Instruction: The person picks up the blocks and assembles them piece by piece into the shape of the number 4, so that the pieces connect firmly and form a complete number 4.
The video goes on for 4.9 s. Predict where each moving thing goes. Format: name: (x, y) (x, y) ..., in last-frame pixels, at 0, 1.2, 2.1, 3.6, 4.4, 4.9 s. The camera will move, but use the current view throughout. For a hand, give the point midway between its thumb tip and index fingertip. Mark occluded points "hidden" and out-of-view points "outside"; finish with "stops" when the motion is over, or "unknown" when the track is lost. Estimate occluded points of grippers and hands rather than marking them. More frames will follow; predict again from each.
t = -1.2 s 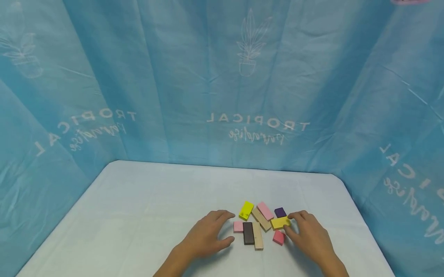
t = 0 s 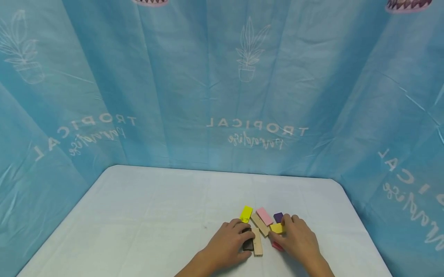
dark brown rectangular block: (248, 241) (248, 240) (247, 253) (245, 276) stops
left hand: (249, 243) (248, 239) (247, 252) outside stops

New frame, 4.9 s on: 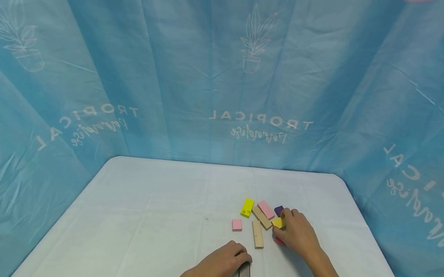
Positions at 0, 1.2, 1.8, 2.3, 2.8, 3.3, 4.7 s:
golden yellow rectangular block: (279, 223) (279, 223) (279, 223) (279, 223) (279, 223) (279, 223) (263, 225)
left hand: (246, 272) (246, 269) (237, 236) (238, 227) (236, 226) stops

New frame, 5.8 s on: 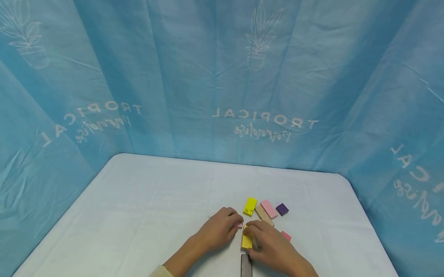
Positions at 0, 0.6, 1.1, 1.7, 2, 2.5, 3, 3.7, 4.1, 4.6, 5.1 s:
left hand: (236, 224) (236, 224) (237, 224) (237, 224) (237, 224) (237, 223) (239, 223) (240, 225) (241, 226) (240, 224) (242, 216)
right hand: (240, 241) (237, 243) (237, 248) (238, 252) stops

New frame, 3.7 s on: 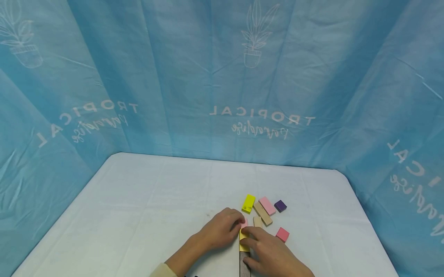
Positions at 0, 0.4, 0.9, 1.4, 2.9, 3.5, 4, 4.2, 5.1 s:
bright lemon yellow block: (248, 204) (248, 204) (248, 204) (248, 204) (248, 203) (246, 203) (241, 206) (240, 207) (229, 220)
left hand: (238, 223) (239, 223) (239, 222) (241, 213) (240, 203) (237, 203) (234, 206) (231, 208) (221, 220)

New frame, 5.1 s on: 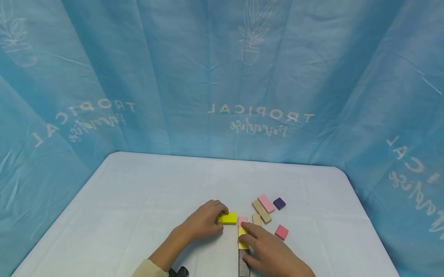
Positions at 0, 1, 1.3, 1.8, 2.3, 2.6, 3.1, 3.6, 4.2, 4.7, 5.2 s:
left hand: (220, 218) (233, 230) (236, 238) (238, 242) stops
right hand: (234, 249) (234, 248) (234, 248) (232, 245) (233, 242) (233, 243) (233, 243) (247, 226) (262, 207) stops

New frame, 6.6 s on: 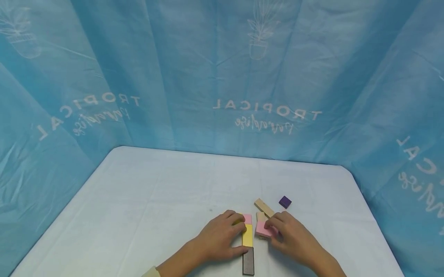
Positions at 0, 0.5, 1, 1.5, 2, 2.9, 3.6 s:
light pink rectangular block: (265, 230) (264, 244) (265, 236) (263, 224) (261, 221) stops
long natural wood block: (261, 218) (261, 218) (258, 216) (255, 209) (253, 206) stops
right hand: (263, 233) (261, 246) (261, 238) (259, 227) (257, 222) (258, 212) (260, 207)

